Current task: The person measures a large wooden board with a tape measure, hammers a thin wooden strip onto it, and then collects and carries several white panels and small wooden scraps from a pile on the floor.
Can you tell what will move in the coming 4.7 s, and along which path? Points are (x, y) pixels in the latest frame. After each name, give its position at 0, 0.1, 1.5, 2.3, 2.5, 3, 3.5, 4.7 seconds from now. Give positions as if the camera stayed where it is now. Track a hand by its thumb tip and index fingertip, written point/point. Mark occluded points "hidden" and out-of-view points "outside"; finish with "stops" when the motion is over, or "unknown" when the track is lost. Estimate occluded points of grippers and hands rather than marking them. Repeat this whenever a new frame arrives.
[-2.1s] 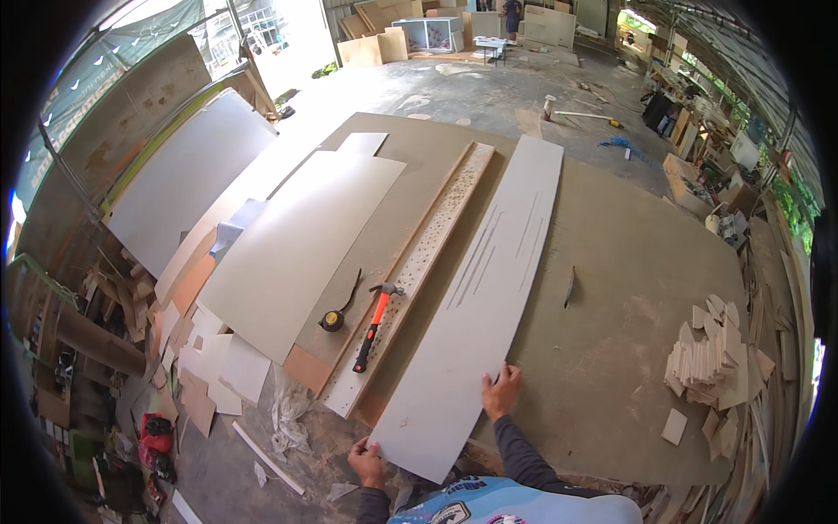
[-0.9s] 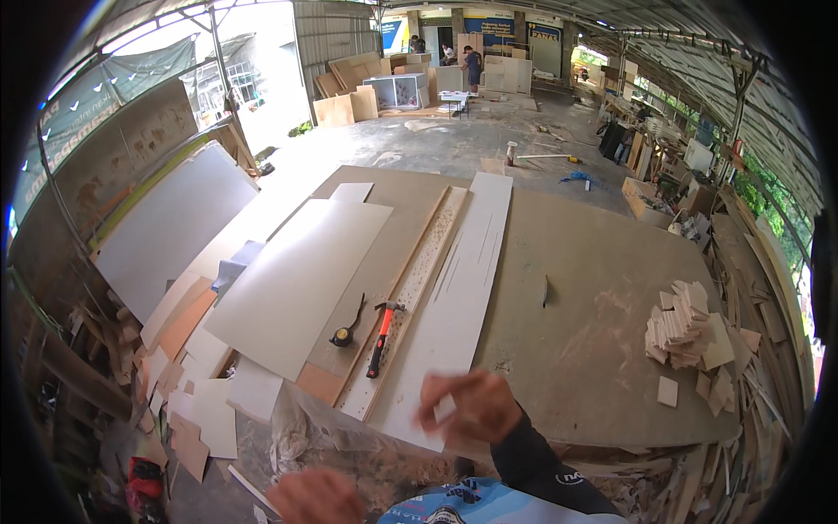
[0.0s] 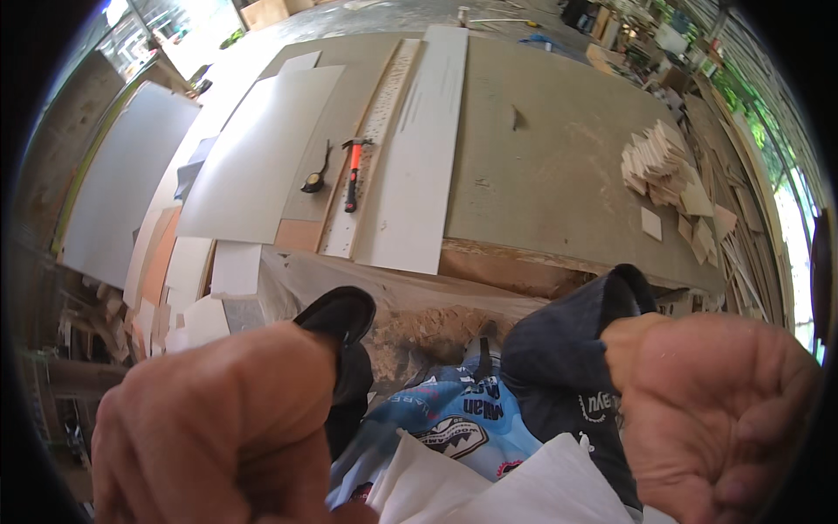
left hand: outside outside (716, 485)/(715, 484) (782, 361)/(774, 362) (784, 371)/(777, 363) (751, 341)/(746, 339) (700, 341)/(697, 342) (275, 322)/(278, 319)

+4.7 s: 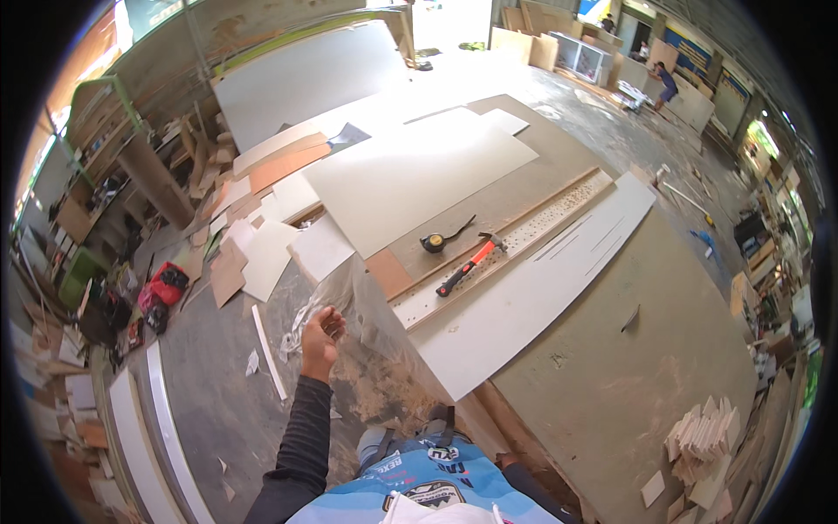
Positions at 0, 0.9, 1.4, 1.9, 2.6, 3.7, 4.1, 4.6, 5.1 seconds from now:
wide cream laminate sheet: (419, 170) (430, 164) (385, 111) (331, 230) (424, 391) (446, 428) (454, 420) (469, 416) (478, 408)
left hand: (327, 310)/(331, 309) (348, 189)/(356, 187) (332, 108)/(337, 99) (182, 312)/(192, 284) (275, 491)/(269, 471) (321, 510)/(319, 503) (318, 503)/(319, 496) (331, 498)/(331, 491) (343, 488)/(344, 477)
right hand: (496, 455)/(495, 459) (467, 509)/(465, 510) (519, 312)/(498, 301) (549, 235)/(526, 199) (563, 459)/(562, 447) (540, 451)/(558, 436) (537, 455)/(549, 443) (546, 449)/(548, 450) (562, 436)/(562, 440)

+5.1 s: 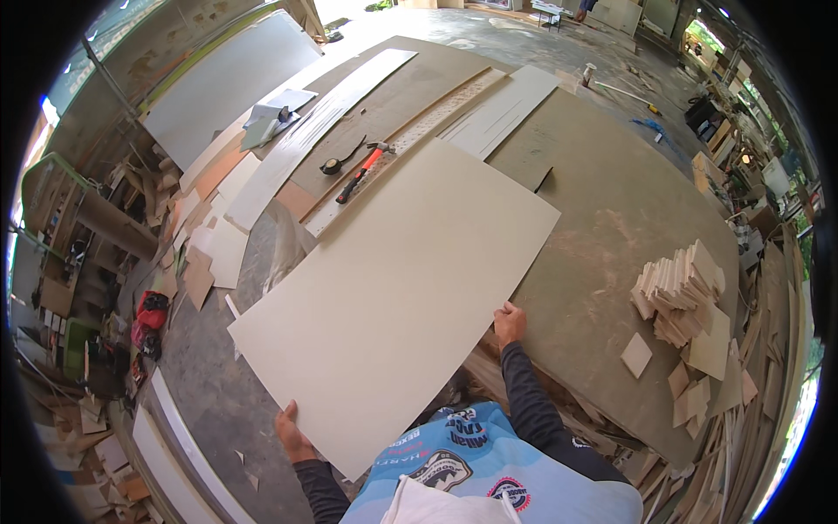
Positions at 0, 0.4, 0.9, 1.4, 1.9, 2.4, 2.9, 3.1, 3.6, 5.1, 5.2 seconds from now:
wide cream laminate sheet: (393, 295) (396, 290) (396, 286) (400, 282) (410, 274) (423, 255) (433, 241) (442, 232) (463, 209) (498, 165) (500, 161)
left hand: (292, 403)/(294, 394) (292, 391)/(294, 381) (286, 387)/(290, 379) (285, 389)/(287, 381) (291, 380)/(294, 372) (313, 368)/(318, 362) (337, 344)/(340, 340) (352, 331)/(352, 326) (391, 299)/(394, 299) (423, 245)/(447, 219) (427, 241)/(451, 214)
right hand: (499, 312)/(502, 316) (506, 300)/(508, 308) (520, 285)/(522, 281) (532, 255)/(541, 235) (539, 246)/(546, 225) (545, 231)/(552, 213) (538, 233)/(545, 215) (533, 238)/(541, 220) (504, 270)/(516, 253) (501, 298)/(509, 266) (508, 294)/(516, 263)

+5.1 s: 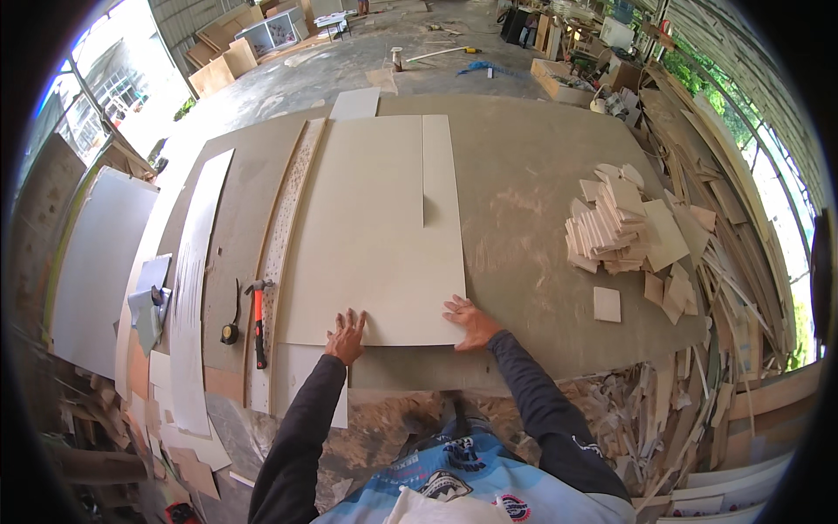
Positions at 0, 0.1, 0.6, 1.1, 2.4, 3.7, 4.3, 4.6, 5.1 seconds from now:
wide cream laminate sheet: (373, 229) (372, 223) (375, 191) (379, 167) (353, 118) (293, 297) (195, 403) (95, 496) hidden
narrow cream laminate strip: hidden hidden hidden (442, 165) (463, 170) (497, 289) (498, 311) (481, 317) (215, 405)
left hand: (359, 349)/(362, 311) (359, 343)/(362, 304) (357, 304)/(360, 262) (355, 266)/(360, 228) (273, 160)/(276, 148) (287, 412)/(294, 407) (168, 460)/(161, 441) unknown
right hand: (458, 348)/(446, 315) (461, 340)/(450, 309) (458, 299)/(458, 272) (451, 262)/(453, 240) (488, 257)/(493, 252) (513, 396)/(520, 389) (519, 382)/(519, 363) (525, 387)/(525, 360) (347, 485)/(322, 472)

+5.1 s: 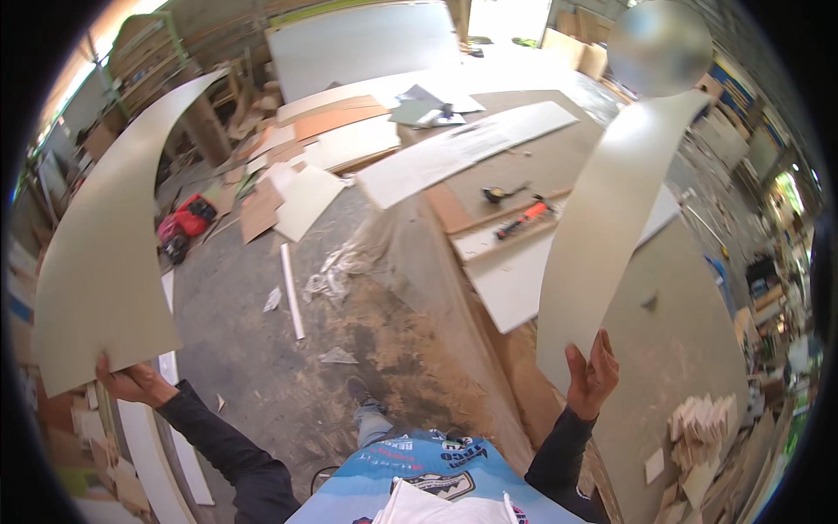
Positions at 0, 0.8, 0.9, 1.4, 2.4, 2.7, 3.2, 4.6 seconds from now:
wide cream laminate sheet: (105, 242) (133, 321) (146, 301) (166, 245) (224, 196) (286, 217) (352, 264) (329, 466)
narrow cream laminate strip: (605, 216) (293, 251) (302, 246) (321, 142) hidden hidden hidden hidden
left hand: (98, 361)/(91, 341) (123, 337)/(121, 340) (127, 320)/(126, 325) (159, 252)/(156, 260) (207, 198)/(214, 194) (251, 206)/(252, 205) (313, 238)/(312, 239) (258, 490)/(255, 478)
right hand: (569, 348)/(586, 321) (259, 205)/(257, 193) (262, 183)/(260, 174) (286, 100)/(292, 97) (370, 383)/(370, 390) (357, 427)/(357, 428) (442, 523)/(441, 521) outside

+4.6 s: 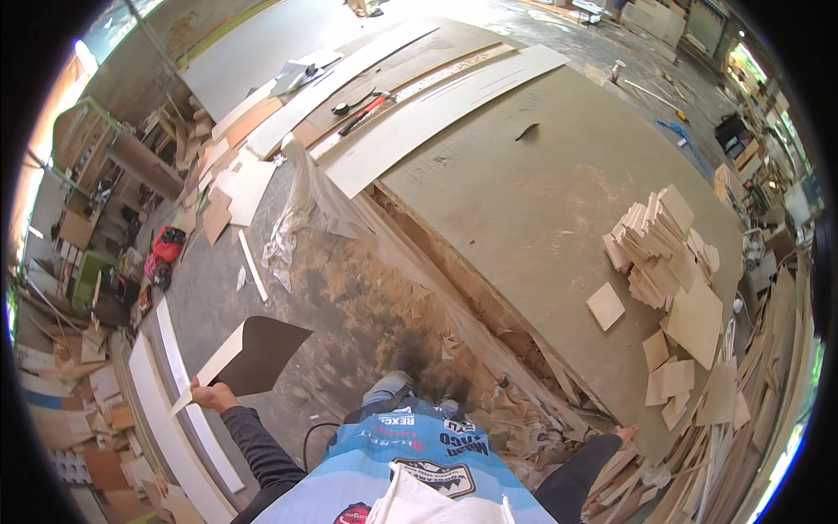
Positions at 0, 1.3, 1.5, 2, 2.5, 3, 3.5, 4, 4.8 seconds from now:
wide cream laminate sheet: (249, 356) (147, 243) (146, 208) (176, 152) (210, 92) (243, 53) (278, 25) (324, 3) outside
left hand: (192, 377)/(194, 373) (147, 255)/(148, 251) (140, 221)/(143, 219) (170, 181)/(166, 182) (181, 119)/(188, 116) (220, 57)/(228, 54) (256, 29)/(258, 29) (302, 7)/(305, 7) outside
right hand: (634, 426)/(624, 434) (169, 225)/(173, 225) (163, 197)/(166, 194) (182, 131)/(183, 128) (225, 77)/(228, 75) (284, 42)/(279, 43) (309, 45)/(315, 47) (351, 30)/(355, 33) (427, 11)/(428, 15)

